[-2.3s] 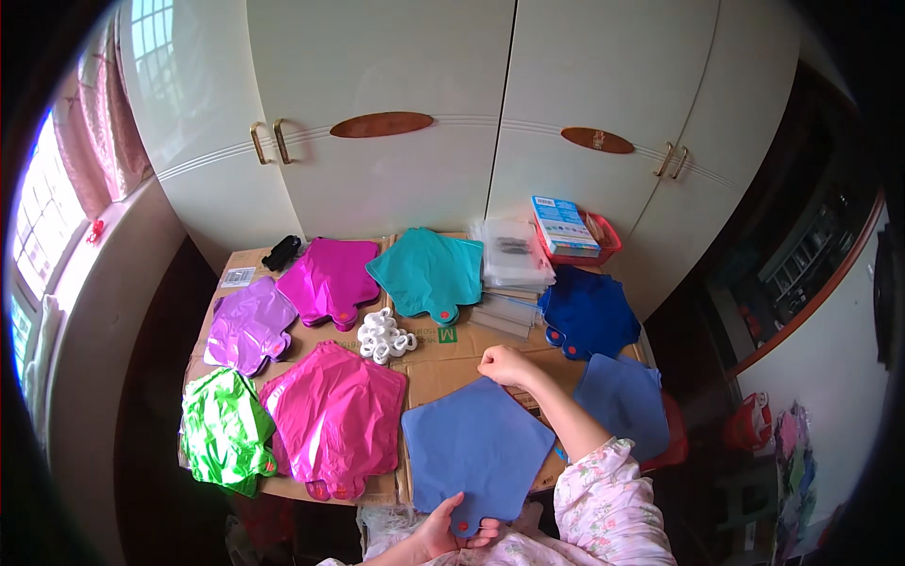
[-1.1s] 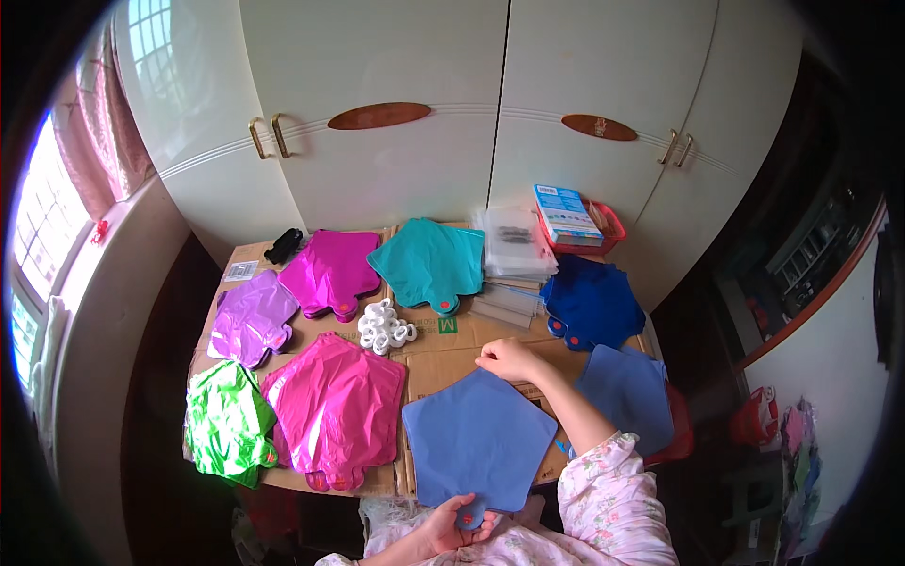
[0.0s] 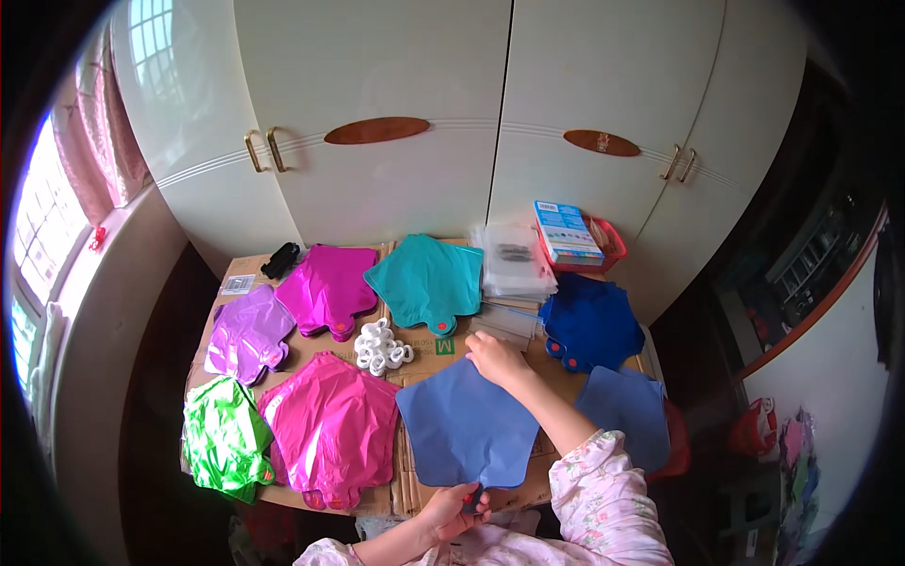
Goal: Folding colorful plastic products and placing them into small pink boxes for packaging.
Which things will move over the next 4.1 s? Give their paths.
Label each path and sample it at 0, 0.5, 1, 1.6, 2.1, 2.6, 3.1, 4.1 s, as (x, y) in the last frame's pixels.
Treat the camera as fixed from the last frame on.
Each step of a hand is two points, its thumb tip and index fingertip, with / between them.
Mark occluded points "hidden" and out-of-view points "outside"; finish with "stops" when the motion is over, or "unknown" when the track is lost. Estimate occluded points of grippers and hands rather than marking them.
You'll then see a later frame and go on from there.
stack of blue and pink star foil balloons: (467, 424) (471, 417) (473, 419) (473, 418) (483, 420) (475, 419) (485, 421) (472, 418)
left hand: (475, 483)/(481, 489) (478, 477)/(488, 484) (435, 453)/(425, 435) (425, 416)/(406, 413) (448, 434)/(435, 424) (429, 418)/(409, 407) (464, 422)/(457, 414) (446, 469)/(445, 465)
right hand: (470, 355)/(472, 347) (468, 414)/(468, 392) (465, 415)/(461, 388) (460, 417)/(455, 387) (461, 419)/(454, 388) (457, 420)/(449, 389) (463, 424)/(456, 398) (463, 414)/(461, 386)

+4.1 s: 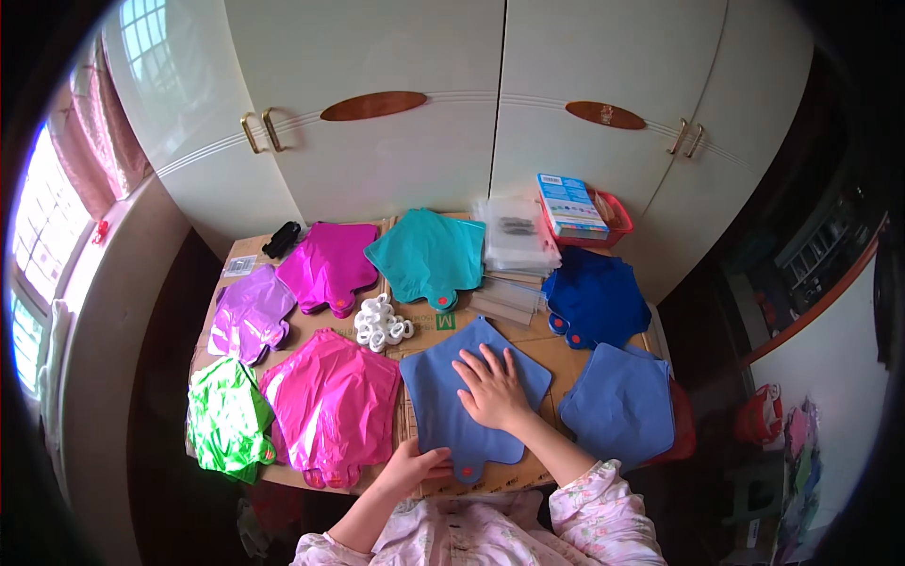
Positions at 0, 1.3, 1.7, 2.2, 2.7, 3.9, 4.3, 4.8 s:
stack of blue and pink star foil balloons: (471, 396) (468, 439) (470, 443) (468, 439) (472, 407) (470, 401) (480, 399) (482, 399)
left hand: (444, 448)/(444, 444) (477, 497)/(483, 506) (471, 499)/(488, 510) (467, 490)/(483, 506) (480, 460)/(484, 474) (435, 420)/(429, 410) (434, 404)/(424, 402) (454, 409)/(446, 404)
right hand: (462, 391)/(459, 363) (464, 370)/(468, 345) (462, 359)/(476, 363) (464, 359)/(473, 362) (466, 331)/(473, 326) (451, 386)/(443, 361) (446, 393)/(441, 361) (459, 384)/(453, 361)

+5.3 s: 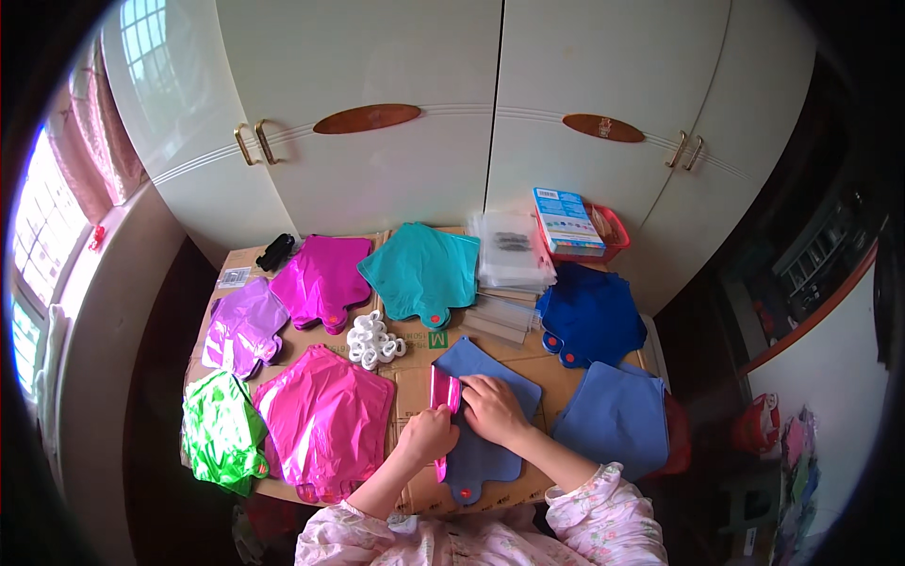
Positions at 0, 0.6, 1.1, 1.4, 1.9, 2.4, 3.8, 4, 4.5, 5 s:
left hand: (450, 426)/(441, 422) (459, 426)/(443, 422) (435, 427)/(443, 386) (441, 427)/(446, 383) (442, 430)/(450, 386) (442, 426)/(447, 379) (444, 455)/(440, 391) (443, 429)/(434, 367) (448, 452)/(448, 393) (448, 458)/(463, 403)
right hand: (468, 406)/(466, 394) (464, 398)/(473, 389) (469, 395)/(475, 390) (472, 394)/(476, 390) (473, 394)/(476, 387) (458, 429)/(459, 401) (458, 435)/(458, 402) (457, 434)/(457, 401) (460, 439)/(459, 411) (462, 489)/(451, 472)

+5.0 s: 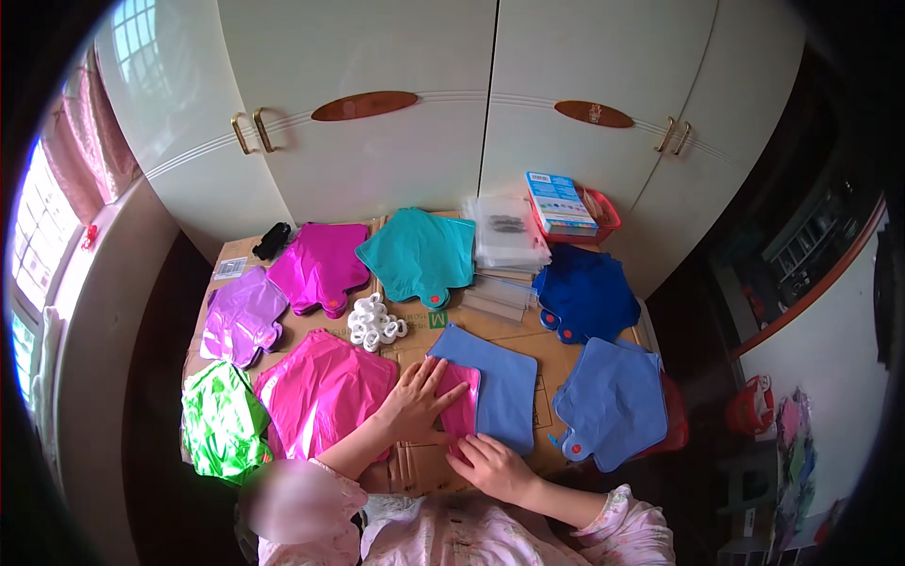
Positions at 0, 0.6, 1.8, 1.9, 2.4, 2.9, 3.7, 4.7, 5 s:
left hand: (453, 437)/(466, 381) (471, 448)/(478, 386) stops
right hand: (469, 467)/(457, 450) (497, 393)/(498, 379) (502, 403)/(514, 390) (496, 411)/(505, 388) (473, 411)/(490, 374) (509, 358)/(519, 347) (484, 421)/(492, 382) (467, 417)/(470, 392) (466, 428)/(468, 404)

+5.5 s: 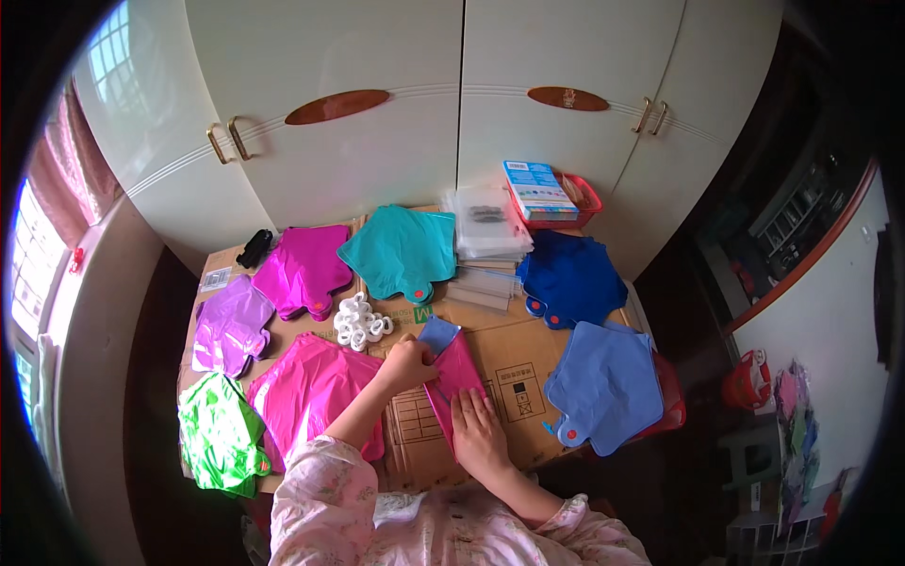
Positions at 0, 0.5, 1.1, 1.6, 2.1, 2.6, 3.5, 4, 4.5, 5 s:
left hand: (433, 371)/(424, 365) (432, 372)/(424, 366) (432, 372)/(424, 364) (469, 403)/(480, 384) (457, 366)/(462, 338) (453, 376)/(463, 355) (457, 397)/(457, 360) (457, 398)/(456, 361) (452, 395)/(453, 360) (462, 375)/(466, 342)
right hand: (458, 425)/(457, 397) (458, 425)/(457, 399) (457, 427)/(455, 400) (456, 429)/(456, 407) (455, 429)/(455, 401) (456, 425)/(455, 399) (479, 384)/(474, 361) (500, 436)/(482, 410) (467, 430)/(466, 418) (466, 432)/(462, 413)

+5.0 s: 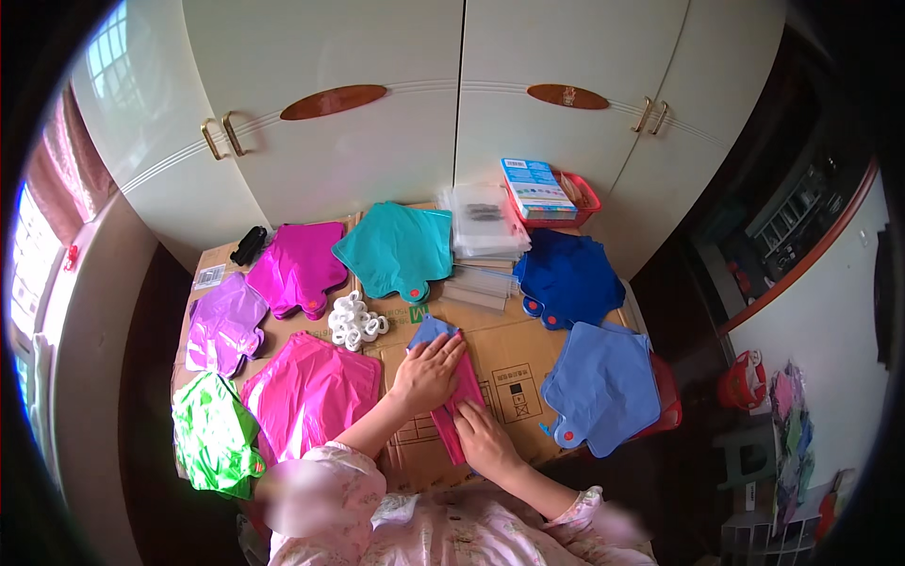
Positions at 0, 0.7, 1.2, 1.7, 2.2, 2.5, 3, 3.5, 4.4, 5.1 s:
stack of blue and pink star foil balloons: (452, 385) (451, 384) (449, 388) (447, 389) (450, 401) (455, 410) (470, 427) (475, 430) (477, 433) (473, 440)
left hand: (458, 375)/(462, 341) (439, 385)/(418, 351) (434, 404)/(417, 397) (437, 406)/(420, 402) (436, 407)/(430, 399) (433, 414)/(435, 402) (434, 425)/(444, 411) (430, 433)/(446, 411) (443, 455)/(446, 412) (443, 463)/(444, 414)
right hand: (462, 432)/(458, 413) (464, 430)/(453, 407) (460, 433)/(448, 409) (460, 429)/(467, 399) (461, 429)/(469, 399) (462, 429)/(468, 403) (457, 442)/(465, 406) (489, 446)/(475, 411) (471, 398)/(454, 394) (484, 441)/(455, 428)

